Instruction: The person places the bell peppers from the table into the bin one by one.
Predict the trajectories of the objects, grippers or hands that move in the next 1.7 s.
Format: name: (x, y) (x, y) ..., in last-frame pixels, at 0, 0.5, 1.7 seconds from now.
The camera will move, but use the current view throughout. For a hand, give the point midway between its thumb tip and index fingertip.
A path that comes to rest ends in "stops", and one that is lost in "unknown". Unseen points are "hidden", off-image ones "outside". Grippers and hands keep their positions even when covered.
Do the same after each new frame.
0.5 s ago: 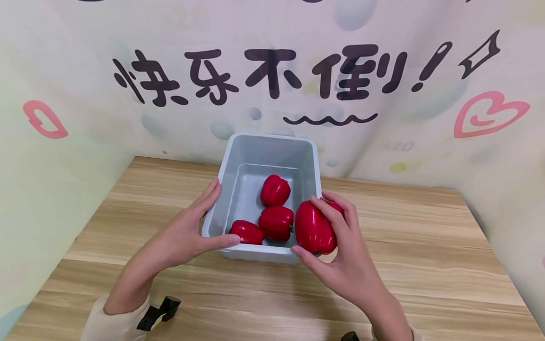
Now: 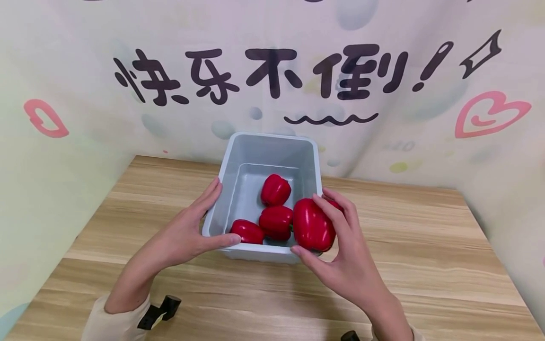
red bell pepper: (313, 225) (283, 236) (283, 236)
right hand: (302, 225) (305, 219) (320, 206)

